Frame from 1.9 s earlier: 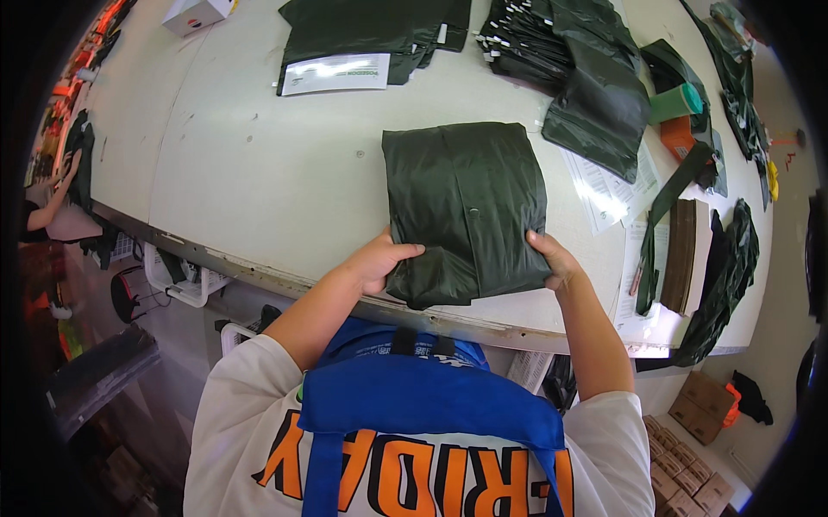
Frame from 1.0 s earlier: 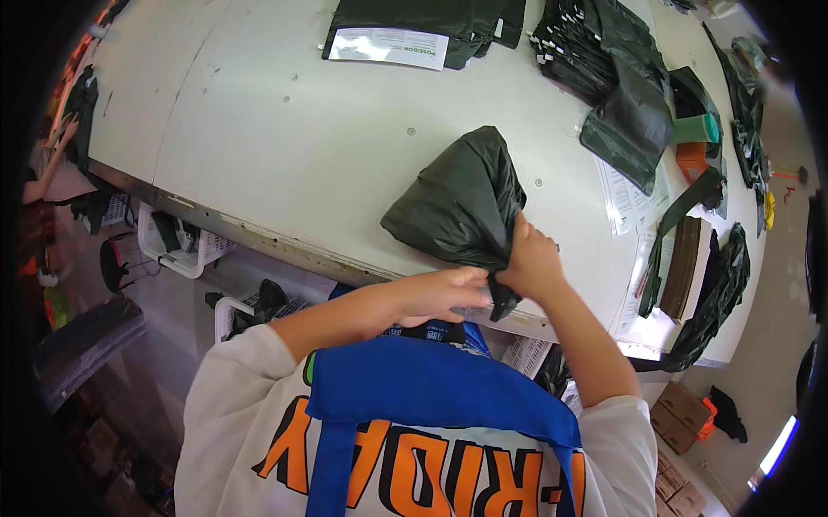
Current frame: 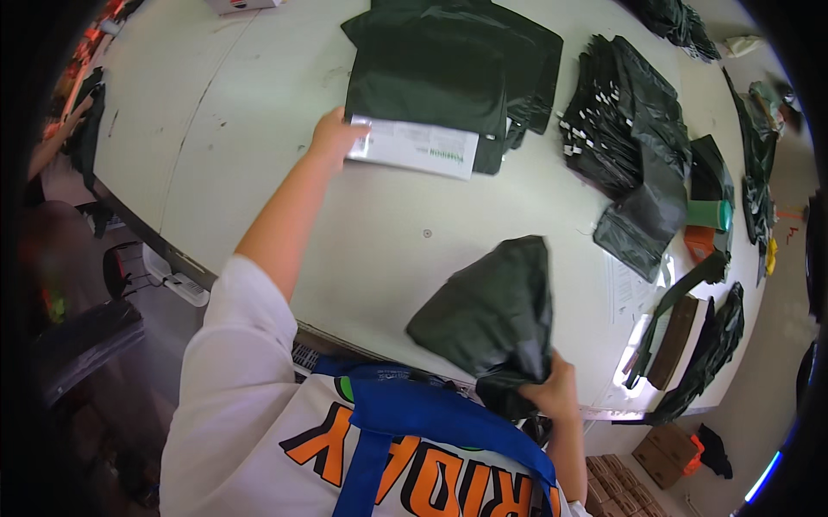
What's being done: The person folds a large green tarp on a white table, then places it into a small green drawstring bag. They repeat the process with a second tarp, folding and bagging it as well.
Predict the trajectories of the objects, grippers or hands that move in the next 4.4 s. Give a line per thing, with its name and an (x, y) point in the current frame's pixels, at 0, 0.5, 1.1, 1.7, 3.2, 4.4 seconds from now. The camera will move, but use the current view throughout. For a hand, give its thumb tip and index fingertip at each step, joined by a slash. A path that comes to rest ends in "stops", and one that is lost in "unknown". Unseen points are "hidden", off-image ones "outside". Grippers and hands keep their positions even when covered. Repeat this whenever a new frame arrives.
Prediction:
folded dark green raincoat: (494, 317) (467, 271) (454, 281) (439, 324) (455, 350) (434, 348)
green pouch with printed label: (424, 93) (356, 260) (346, 255) (360, 258) (484, 253) (451, 265)
left hand: (365, 132)/(352, 120) (335, 324)/(314, 298) (365, 331)/(359, 302) (349, 323)/(375, 306) (407, 331)/(412, 290) (411, 353)/(413, 296)
right hand: (521, 382)/(534, 349) (485, 325)/(474, 292) (457, 333)/(453, 298) (467, 370)/(478, 337) (478, 349)/(495, 322) (457, 311)/(473, 282)

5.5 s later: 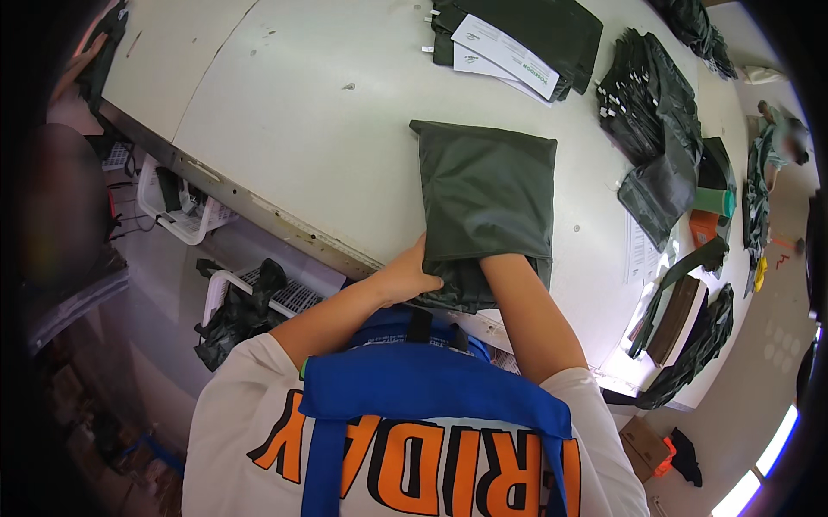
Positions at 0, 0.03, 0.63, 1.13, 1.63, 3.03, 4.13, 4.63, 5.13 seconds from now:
folded dark green raincoat: (459, 284) (458, 285) hidden hidden (468, 269) (486, 220) (502, 240) (499, 273) (497, 280)
green pouch with printed label: (486, 194) (486, 196) (480, 210) (489, 209) (505, 186) (517, 289) (527, 301) (528, 322) (532, 323)
left hand: (444, 286)/(446, 230) (443, 286)/(445, 230) (426, 280)/(432, 232) (513, 293)/(513, 291) (447, 253)/(443, 224) (482, 224)/(460, 195) (502, 254)/(493, 241) (496, 260)/(494, 260) (490, 251)/(487, 243)

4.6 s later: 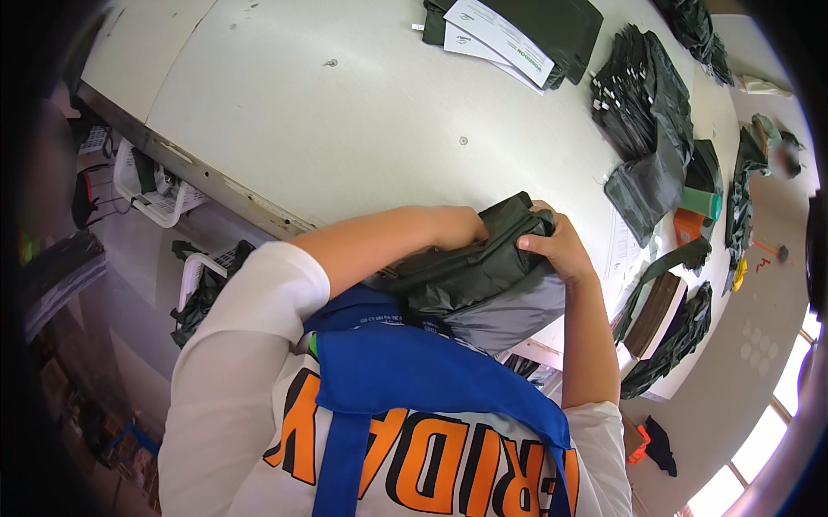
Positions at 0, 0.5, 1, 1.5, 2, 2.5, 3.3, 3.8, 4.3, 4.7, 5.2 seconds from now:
folded dark green raincoat: (481, 261) (478, 268) (464, 269) (476, 276) (457, 264) (481, 235) (476, 233) (487, 208) hidden hidden hidden
green pouch with printed label: (510, 313) (514, 314) (501, 309) (506, 308) (498, 291) (520, 262) (523, 255) (526, 249) (520, 241) stops
left hand: (478, 247)/(476, 247) (473, 238)/(470, 230) (473, 202)/(474, 199) (499, 223)/(495, 220) (465, 219)/(466, 217) (450, 219)/(452, 219) (442, 242)/(435, 240) (441, 237)/(439, 223) (475, 218)/(472, 212) (477, 225)/(477, 217) (482, 227)/(480, 217)
right hand: (515, 243)/(517, 215) (523, 242)/(524, 223) (504, 237)/(512, 219) (511, 240)/(520, 232) (506, 215)/(521, 196) (435, 293)/(464, 257) (465, 265)/(461, 238) (451, 264)/(462, 227) (445, 243)/(457, 204) (455, 258)/(486, 217) (492, 259)/(510, 247)

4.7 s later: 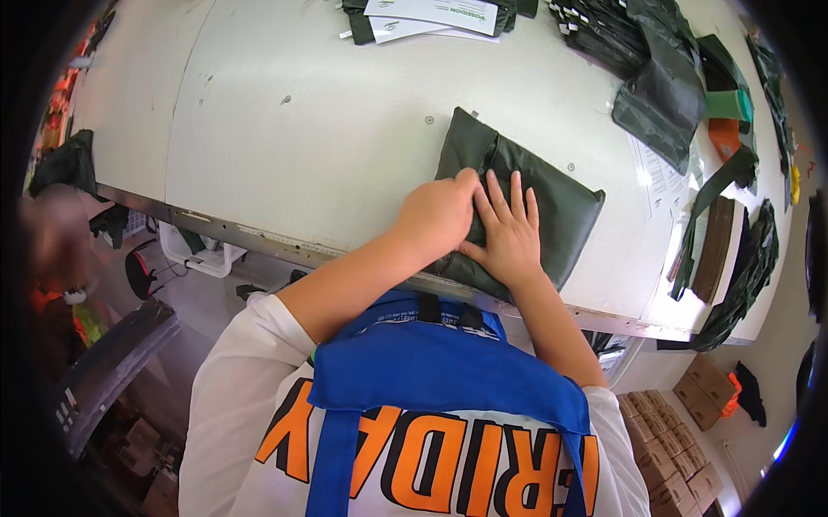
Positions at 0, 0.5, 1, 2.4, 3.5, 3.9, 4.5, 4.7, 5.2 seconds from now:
green pouch with printed label: (530, 200) (526, 198) (520, 216) (501, 212) (612, 342) (591, 419) hidden hidden hidden
left hand: (468, 199)/(465, 191) (482, 199)/(475, 189) (477, 188)/(469, 181) (445, 258)/(436, 259) (561, 379)/(594, 330) (553, 407)/(572, 390) (467, 336)/(468, 316) (396, 337)/(389, 324) (358, 362)/(337, 374)
right hand: (461, 239)/(480, 188) (496, 230)/(509, 212) (445, 280)/(444, 276) (499, 154)/(504, 154) (542, 377)/(601, 361) (589, 444)/(594, 436) (552, 332)/(553, 322) (499, 336)/(501, 320) (471, 320)/(478, 312)

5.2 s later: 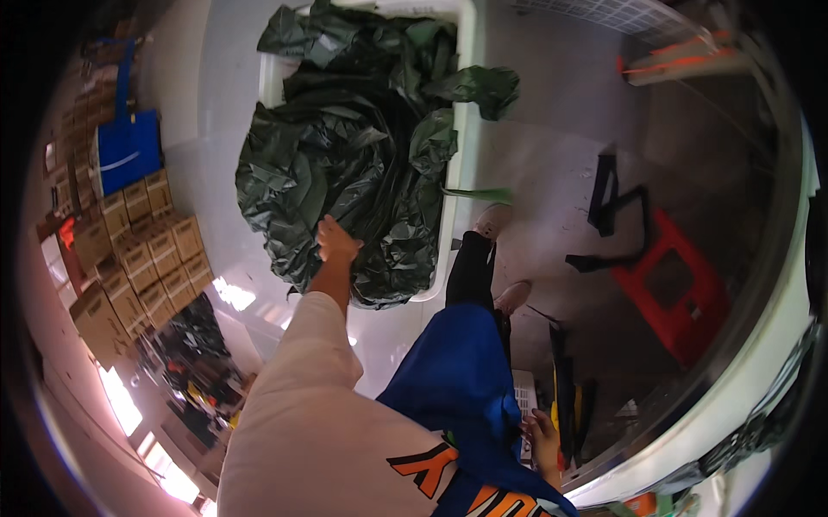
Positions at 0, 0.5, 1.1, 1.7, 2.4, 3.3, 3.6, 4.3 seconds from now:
loose dark green hooded raincoat: (339, 187) (335, 195) (228, 381) hidden hidden (779, 376) (795, 347) hidden
left hand: (362, 243)/(324, 215) (330, 250)/(324, 242) outside/(224, 450) (559, 496)/(610, 416) unknown
right hand: (532, 418)/(533, 410) (537, 376)/(536, 368) (305, 350)/(310, 323) unknown

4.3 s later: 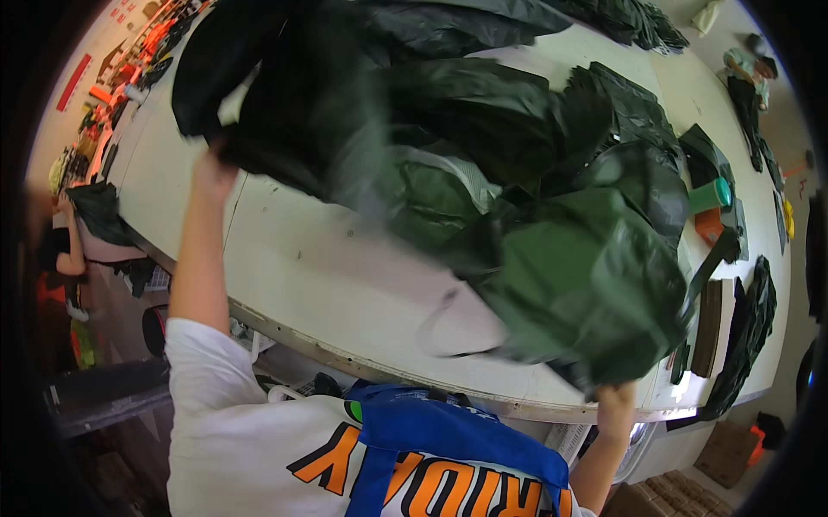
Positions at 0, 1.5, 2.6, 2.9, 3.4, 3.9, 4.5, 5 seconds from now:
loose dark green hooded raincoat: (440, 142) (435, 169) (420, 232) (424, 225) (443, 211) (463, 234) (474, 244) (474, 242)
left hand: (227, 135)/(234, 126) (334, 212)/(308, 184) (464, 361)/(465, 322) (462, 366)/(466, 328) (437, 355)/(442, 329) (381, 340)/(396, 333) (398, 325)/(403, 324) (376, 333)/(373, 320)
right hand: (597, 391)/(601, 365) (591, 235)/(629, 215) (479, 379)/(494, 313) (500, 335)/(478, 301) (506, 357)/(525, 333) (547, 391)/(537, 381) (487, 386)/(488, 377) (466, 391)/(485, 352)

